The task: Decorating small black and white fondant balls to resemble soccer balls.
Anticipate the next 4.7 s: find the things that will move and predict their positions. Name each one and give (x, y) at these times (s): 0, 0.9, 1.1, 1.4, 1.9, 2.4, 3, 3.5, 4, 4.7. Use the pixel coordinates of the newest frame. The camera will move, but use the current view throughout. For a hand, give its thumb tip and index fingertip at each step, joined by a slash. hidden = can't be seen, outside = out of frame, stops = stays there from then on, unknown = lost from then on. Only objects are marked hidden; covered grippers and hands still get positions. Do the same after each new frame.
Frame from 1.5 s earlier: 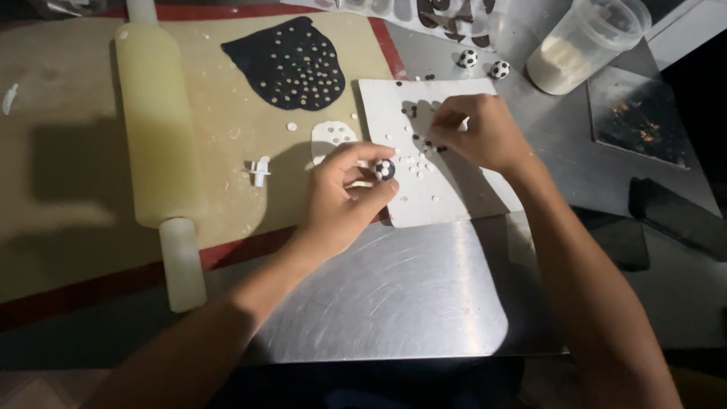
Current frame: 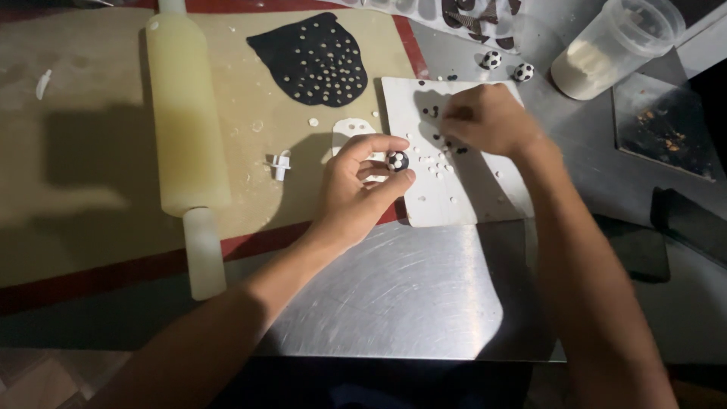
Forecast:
small black and white fondant ball: (398, 161) (402, 161) (402, 163) (406, 164) (404, 161) (405, 163) (414, 172) stops
left hand: (411, 176)/(408, 148) (412, 178)/(411, 148) (411, 180)/(410, 149) (411, 183)/(413, 148) (410, 179)/(413, 147) (414, 181)/(415, 149) (419, 186)/(427, 154) stops
right hand: (445, 125)/(447, 118) (461, 119)/(464, 112) (464, 118)/(460, 109) (463, 126)/(453, 118) (461, 128)/(460, 121) (462, 125)/(454, 111) (441, 175)/(436, 171) (436, 181)/(432, 177) (433, 181)/(431, 179) (434, 183)/(439, 179)

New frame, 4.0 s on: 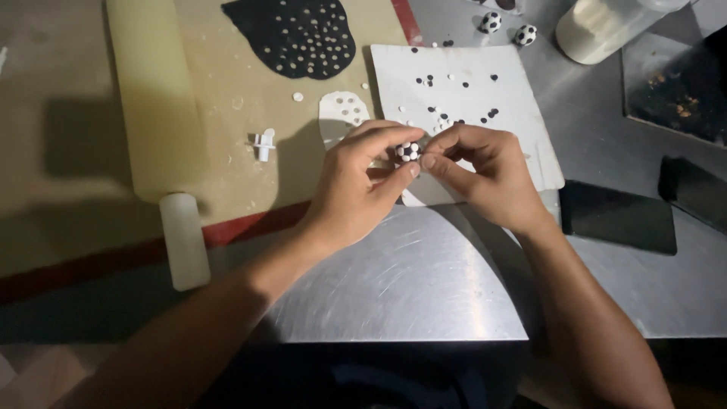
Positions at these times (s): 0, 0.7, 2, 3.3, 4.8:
small black and white fondant ball: (409, 152) (411, 156) (391, 134) (409, 143) (409, 143)
left hand: (415, 167)/(424, 132) (417, 171)/(427, 130) (403, 154)/(400, 120) (398, 143)/(401, 128) (402, 150)/(406, 130)
right hand: (429, 160)/(427, 158) (430, 163)/(436, 158) (454, 82)/(456, 67) (432, 148)/(429, 147) (425, 146)/(426, 147)

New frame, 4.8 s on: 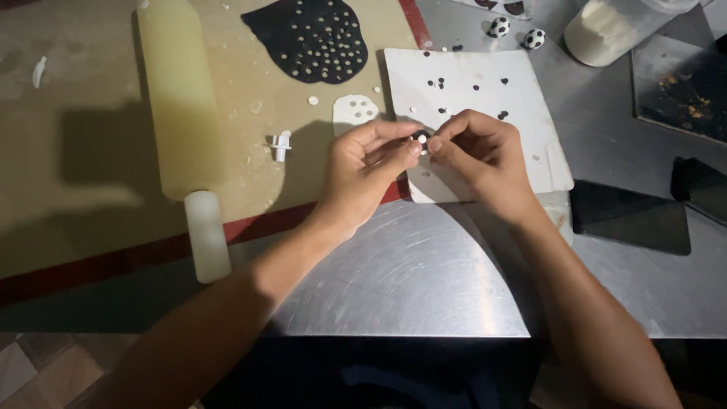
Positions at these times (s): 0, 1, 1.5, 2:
left hand: (414, 148)/(418, 130) (413, 148)/(413, 135) (411, 143)/(411, 131) (400, 135)/(410, 128)

